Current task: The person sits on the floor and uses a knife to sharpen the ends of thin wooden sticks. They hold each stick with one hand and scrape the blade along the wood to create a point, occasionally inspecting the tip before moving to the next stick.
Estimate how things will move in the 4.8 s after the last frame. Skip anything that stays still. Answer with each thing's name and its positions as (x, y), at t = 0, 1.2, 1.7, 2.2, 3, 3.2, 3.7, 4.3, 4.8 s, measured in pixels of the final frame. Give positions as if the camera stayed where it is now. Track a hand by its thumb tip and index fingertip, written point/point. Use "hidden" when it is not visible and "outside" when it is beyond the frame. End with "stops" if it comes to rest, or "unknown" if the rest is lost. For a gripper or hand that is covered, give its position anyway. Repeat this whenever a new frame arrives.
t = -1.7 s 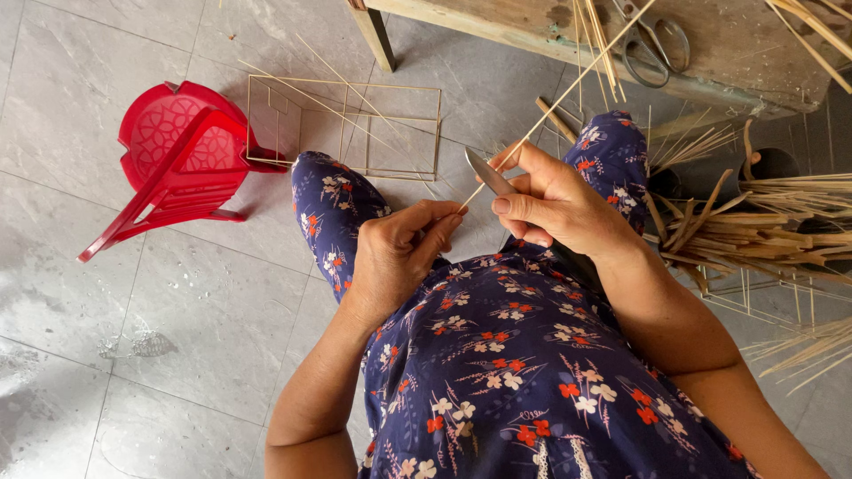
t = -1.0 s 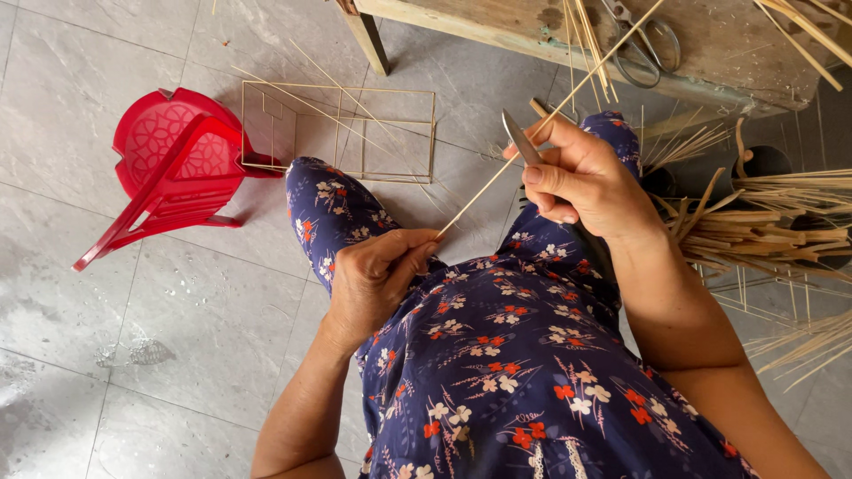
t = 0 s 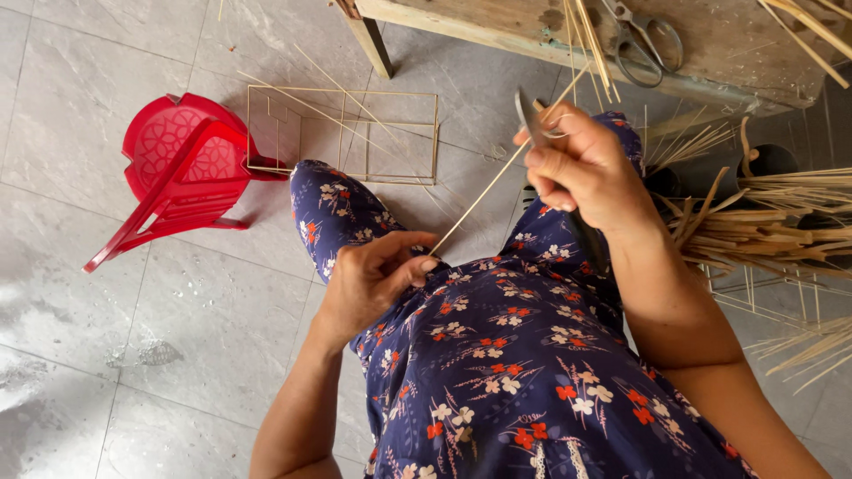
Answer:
black-handled knife: (555, 180) (534, 228) (535, 226) (505, 231) (463, 191) (461, 186) (443, 186) (437, 180) (491, 194)
thin wooden stick: (506, 166) (335, 180) hidden hidden (343, 121) (332, 115) (354, 120) (324, 136) (323, 136)
thin wooden stick: (326, 116) (326, 116) (326, 116) (326, 116) (326, 116) (326, 116) (350, 98) (318, 131) (320, 133)
thin wooden stick: (362, 106) (362, 106) (362, 106) (362, 106) (362, 106) (362, 106) (364, 93) (309, 116) (312, 117)
left hand: (431, 260)/(431, 240) (336, 202)/(342, 193) unknown
right hand: (532, 153)/(525, 147) (497, 187)/(484, 175) (495, 176)/(488, 180) (460, 231)/(462, 235) (442, 203)/(454, 170) (443, 199)/(453, 178) (434, 191)/(440, 189) (429, 184)/(435, 183) (450, 156)/(451, 160)

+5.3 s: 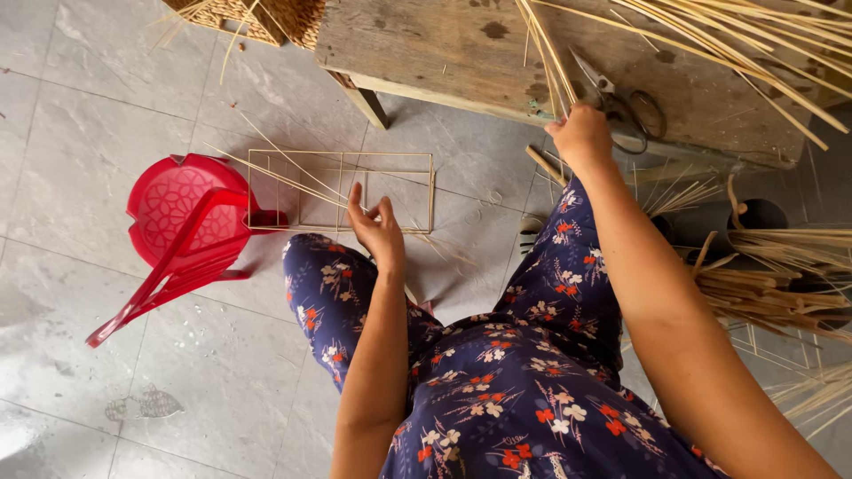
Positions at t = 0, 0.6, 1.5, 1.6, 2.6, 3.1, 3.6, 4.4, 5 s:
black-handled knife: (534, 203) (629, 114) (580, 266) (572, 263) (543, 271) (512, 290) (510, 292) (506, 289) (509, 282)
thin wooden stick: (549, 60) (575, 26) (493, 190) (478, 176) (473, 156) (457, 189) (450, 193) (431, 189) (439, 186)
left hand: (384, 199)/(356, 184) (408, 202)/(401, 187) (470, 263)/(486, 244) (485, 293)/(512, 275) (461, 209)/(459, 193) (477, 226)/(467, 218) (478, 229)/(469, 221) (467, 223)/(461, 219) (471, 220)/(465, 212)
right hand: (549, 125)/(564, 125) (614, 58)/(610, 69) (545, 270)/(552, 285) (538, 268)/(544, 283) (550, 246)/(513, 204) (518, 268)/(486, 209) (518, 272)/(487, 214) (498, 264)/(477, 210) (511, 254)/(483, 204)

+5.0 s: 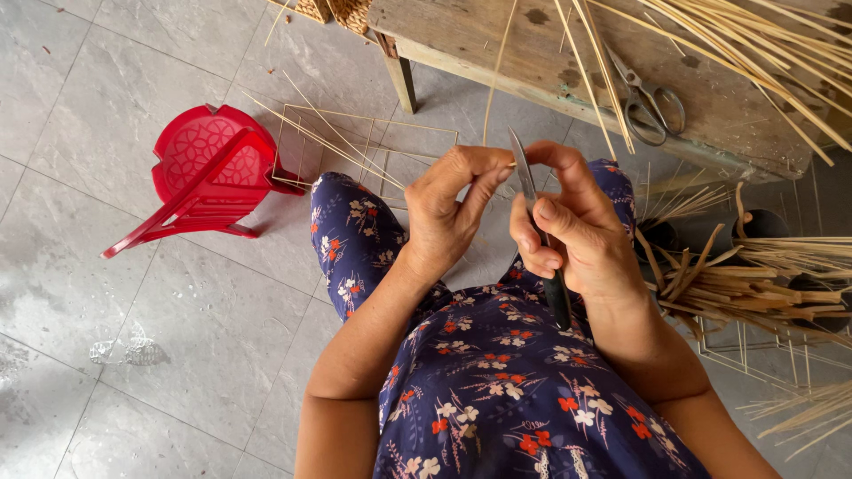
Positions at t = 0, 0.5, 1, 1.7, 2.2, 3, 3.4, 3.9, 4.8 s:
black-handled knife: (541, 229) (546, 223) (542, 218) (538, 215) (494, 202) (565, 181) (552, 154) (546, 236) (551, 249)
thin wooden stick: (486, 130) (482, 129) (498, 122) (477, 122) (491, 113) (535, 178) (533, 135) (501, 141) (489, 145)
left hand: (511, 168)/(508, 158) (514, 167)/(511, 155) (512, 162)/(509, 151) (505, 159)/(504, 146) (462, 154)/(473, 135) (165, 58)/(129, 31) (516, 263)/(557, 233) (516, 201)/(521, 183) (522, 190)/(523, 172)
right hand: (547, 200)/(525, 154) (554, 195)/(528, 144) (548, 189)/(524, 138) (546, 187)/(518, 137) (505, 229)/(485, 162) (532, 181)/(530, 186) (530, 141)/(526, 152) (513, 162)/(512, 196) (558, 221)/(530, 172)

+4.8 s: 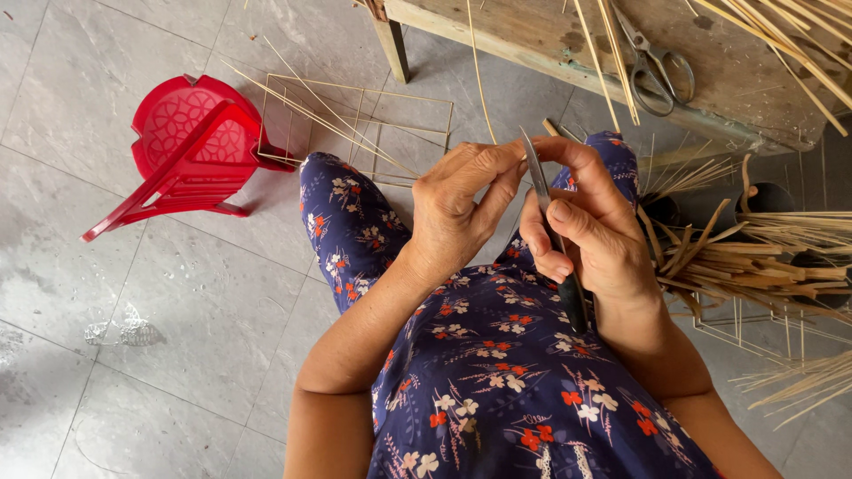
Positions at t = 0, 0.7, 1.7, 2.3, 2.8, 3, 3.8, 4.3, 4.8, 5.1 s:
black-handled knife: (552, 230) (547, 222) (549, 214) (497, 224) (539, 174) (561, 159) (540, 165) (548, 157) (615, 119) (646, 112)
thin wooden stick: (486, 117) (473, 118) (481, 104) (515, 124) (503, 144) (499, 147) (518, 142) (505, 165) (510, 183) (515, 183)
left hand: (521, 167)/(523, 147) (518, 164)/(525, 131) (517, 144)/(520, 129) (448, 189)/(447, 179) (374, 267)/(373, 276) (329, 280)/(328, 282) (485, 186)/(492, 163) (451, 229)/(459, 208) (425, 263)/(434, 241) (405, 274)/(415, 254)
right hand: (560, 200)/(530, 147) (548, 197)/(533, 144) (553, 177)/(535, 127) (476, 209)/(476, 173) (523, 152)/(524, 116) (541, 133)/(548, 97) (519, 161)/(524, 124) (532, 150)/(540, 112) (596, 115)/(608, 80) (632, 99)/(647, 64)

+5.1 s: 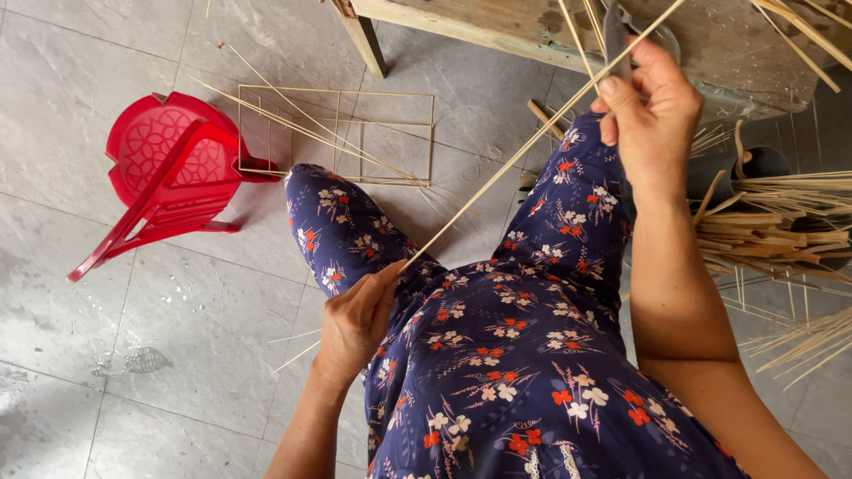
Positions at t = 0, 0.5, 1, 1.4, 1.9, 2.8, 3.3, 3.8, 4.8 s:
black-handled knife: (622, 90) (655, 100) (584, 160) (505, 192) (586, 132) (585, 68) (572, 88) (573, 120) (622, 288)
thin wooden stick: (495, 177) (493, 187) (424, 193) (441, 167) (379, 182) (402, 133) (478, 143) (413, 142) (432, 107)
thin split wooden sliver: hidden hidden hidden (486, 130) (493, 185) outside stops
left hand: (393, 280)/(401, 259) (381, 289)/(390, 268) (394, 254)/(402, 243) (417, 237)/(426, 231) (368, 233)/(372, 218) (385, 237)/(387, 226) (385, 260)/(386, 251) (396, 202)/(406, 194) (361, 23)/(361, 2)
right hand: (607, 79)/(618, 41) (655, 53)/(664, 24) (561, 119)/(547, 117) (476, 160)/(467, 164) (571, 93)/(564, 88) (587, 1)/(578, 1) (555, 40)/(547, 47) (543, 87)/(528, 92) (559, 260)/(570, 264)

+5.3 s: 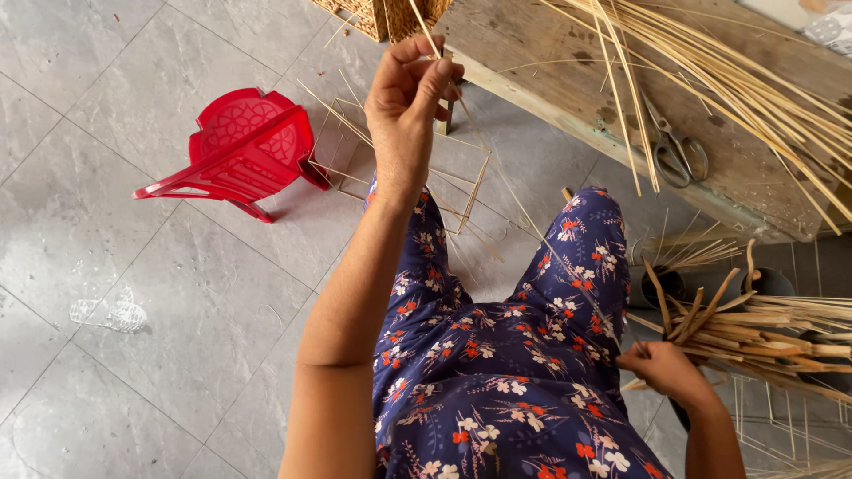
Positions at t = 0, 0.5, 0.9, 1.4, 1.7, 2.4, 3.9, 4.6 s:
black-handled knife: (670, 397) (650, 319) (617, 267) (599, 318) (597, 329) (597, 334) (588, 325) (584, 322)
thin wooden stick: (499, 173) (605, 187) (544, 210) (574, 255) (579, 266) (581, 272) hidden hidden
left hand: (442, 65)/(437, 46) (455, 108)/(404, 58) (562, 255)/(591, 230) (571, 263)/(578, 244) (579, 273)/(583, 254) (577, 275)/(585, 256) (571, 271)/(584, 248) (577, 268)/(588, 244)
right hand: (619, 359)/(629, 366) (620, 294)/(616, 302) (580, 256)/(587, 258) (619, 308)/(594, 240) (608, 308)/(591, 257) (606, 315)/(589, 263) (594, 308)/(583, 262) (595, 298)/(590, 257)

